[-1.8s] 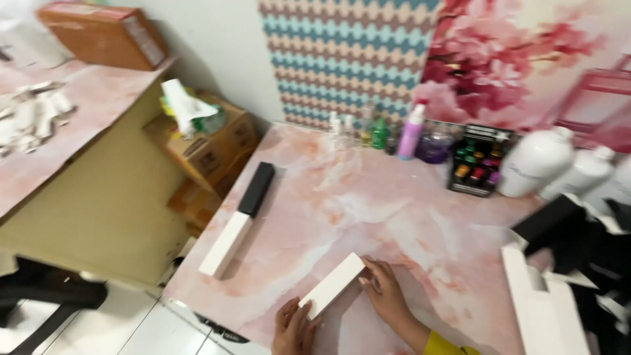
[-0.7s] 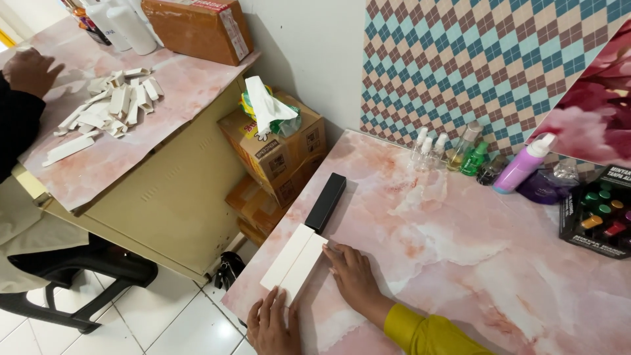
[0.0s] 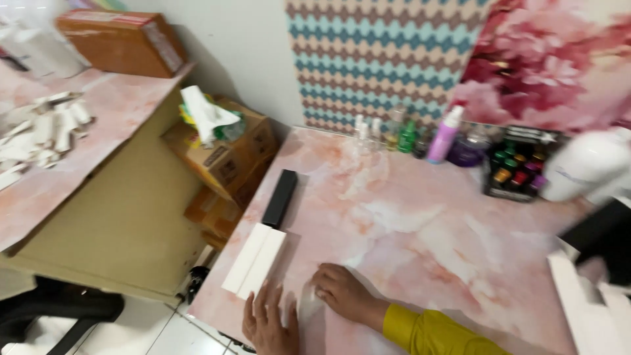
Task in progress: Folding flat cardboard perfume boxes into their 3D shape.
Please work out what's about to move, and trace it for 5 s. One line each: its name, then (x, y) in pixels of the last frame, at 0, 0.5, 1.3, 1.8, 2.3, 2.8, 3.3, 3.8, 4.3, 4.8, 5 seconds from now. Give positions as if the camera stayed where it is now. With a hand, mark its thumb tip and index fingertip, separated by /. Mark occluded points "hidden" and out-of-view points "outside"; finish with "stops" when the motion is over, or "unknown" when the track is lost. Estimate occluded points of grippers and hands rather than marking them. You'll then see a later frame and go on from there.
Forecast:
white cardboard perfume box: (617, 325) (617, 325) outside outside (529, 338) (508, 301) (497, 280) (494, 292) (497, 272) (497, 247) (505, 241)
left hand: (291, 300)/(277, 287) (461, 349)/(458, 337) outside/(614, 340) outside/(620, 345) (517, 327)/(496, 298) (512, 280)/(502, 251) (508, 274)/(500, 254) (505, 268)/(504, 257) (501, 268)/(496, 260) (493, 261)/(489, 254) (496, 264)/(491, 254)

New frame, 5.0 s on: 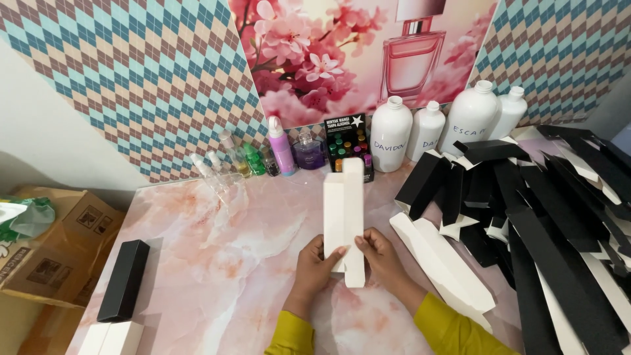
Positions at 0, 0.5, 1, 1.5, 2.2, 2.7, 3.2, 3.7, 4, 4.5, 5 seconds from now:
white cardboard perfume box: (345, 223) (340, 241) (344, 252) (349, 286) (346, 259) (347, 286) (346, 290) (352, 292) stops
left hand: (344, 248)/(341, 240) (333, 243)/(347, 246) (339, 241)/(337, 231) (348, 252)/(346, 239) (349, 252)/(341, 236) (350, 256)/(343, 239) (341, 246)/(336, 243) (346, 252)/(337, 226) (343, 246)/(341, 245) (347, 251)/(344, 245) (349, 257)/(347, 251)
right hand: (357, 238)/(362, 248) (349, 254)/(339, 236) (351, 246)/(363, 251) (358, 238)/(368, 253) (357, 241)/(363, 249) (358, 240)/(358, 237) (356, 241)/(364, 234) (357, 241)/(362, 235) (357, 242)/(362, 235) (350, 246)/(352, 255) (354, 242)/(357, 251)

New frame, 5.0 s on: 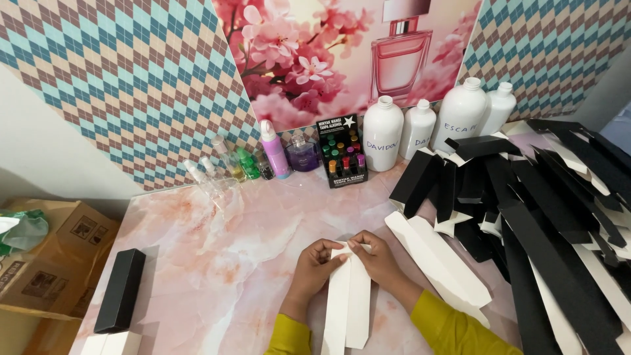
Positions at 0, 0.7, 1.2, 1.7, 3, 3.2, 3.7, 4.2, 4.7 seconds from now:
white cardboard perfume box: (348, 295) (345, 257) (300, 241) (346, 282) (347, 286) (349, 288) (353, 288) (336, 279) (342, 270)
left hand: (345, 256)/(342, 250) (334, 249)/(334, 228) (300, 233)/(298, 220) (350, 266)/(348, 244) (346, 258)/(335, 238) (345, 252)/(341, 253) (337, 244)/(340, 247) (313, 232)/(317, 230) (335, 251)/(307, 225)
right hand: (349, 241)/(352, 250) (381, 220)/(380, 229) (351, 242)/(358, 251) (350, 242)/(352, 237) (348, 244)/(354, 247) (348, 243)/(354, 247) (349, 243)/(355, 247) (349, 245)/(348, 252) (349, 252)/(346, 242)

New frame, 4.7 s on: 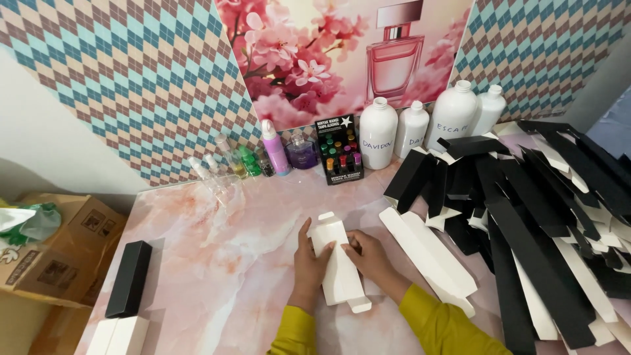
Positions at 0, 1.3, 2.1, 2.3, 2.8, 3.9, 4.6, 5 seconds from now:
white cardboard perfume box: (338, 262) (347, 284) (347, 282) (346, 282) (348, 280) (347, 291) stops
left hand: (331, 244)/(305, 220) (352, 307)/(327, 259) stops
right hand: (345, 245)/(342, 236) (337, 255)/(338, 255) (354, 296)/(360, 300) (354, 301)/(360, 305) (362, 279)/(365, 271) (350, 270)/(355, 272) (345, 259)/(348, 261) (354, 297)/(362, 301)

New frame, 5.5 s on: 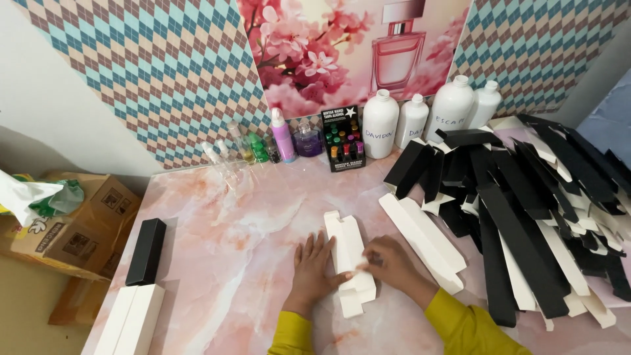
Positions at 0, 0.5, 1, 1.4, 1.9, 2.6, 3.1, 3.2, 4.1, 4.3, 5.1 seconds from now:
white cardboard perfume box: (350, 261) (355, 241) (343, 211) (343, 219) (341, 219) (304, 214) (353, 194) (357, 199) (348, 222) (343, 223) (342, 225)
left hand: (351, 274)/(333, 237) (363, 230)/(337, 200) (344, 217)/(329, 194) (342, 226)/(338, 210) (340, 223)/(328, 210) (271, 219)/(266, 219) (317, 208)/(310, 200) (323, 211)/(314, 196) (346, 230)/(333, 206) (339, 228)/(333, 206) (341, 231)/(332, 211)
right hand: (356, 266)/(365, 259) (365, 216)/(369, 199) (350, 215)/(348, 190) (349, 219)/(346, 209) (351, 214)/(345, 213) (366, 201)/(364, 186) (360, 207)/(377, 191) (358, 208)/(379, 186) (376, 202)/(344, 200) (371, 196)/(340, 195) (346, 210)/(342, 202)

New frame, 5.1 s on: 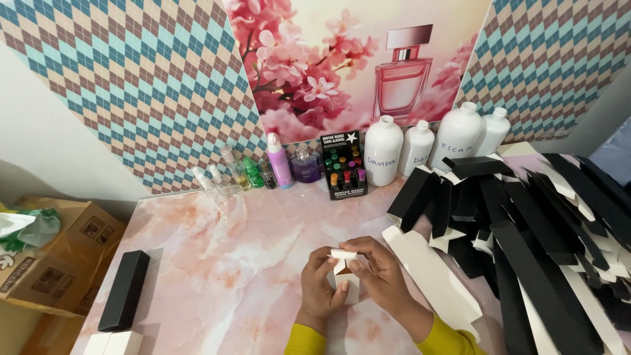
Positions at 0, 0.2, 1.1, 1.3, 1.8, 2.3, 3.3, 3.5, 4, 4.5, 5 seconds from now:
white cardboard perfume box: (345, 276) (344, 276) (347, 275) (345, 275) (343, 272) (344, 289) (355, 300) (349, 295) (350, 291) (345, 292) (354, 302)
left hand: (344, 280)/(334, 258) (343, 278)/(326, 257) (346, 280)/(338, 266) (346, 279)/(335, 266) (343, 278)/(334, 266) (326, 261)/(329, 249) (362, 350)/(352, 304) (362, 345)/(340, 304) (362, 339)/(336, 288) (359, 341)/(341, 295) outside/(343, 304)
right hand: (351, 261)/(345, 250) (350, 267)/(344, 262) (355, 275)/(339, 271) (355, 275)/(342, 272) (351, 277)/(346, 265) (347, 269)/(349, 245) (362, 254)/(366, 251) (346, 287)/(350, 251) (348, 265)/(350, 245) (351, 265)/(355, 247) (341, 300)/(342, 254)

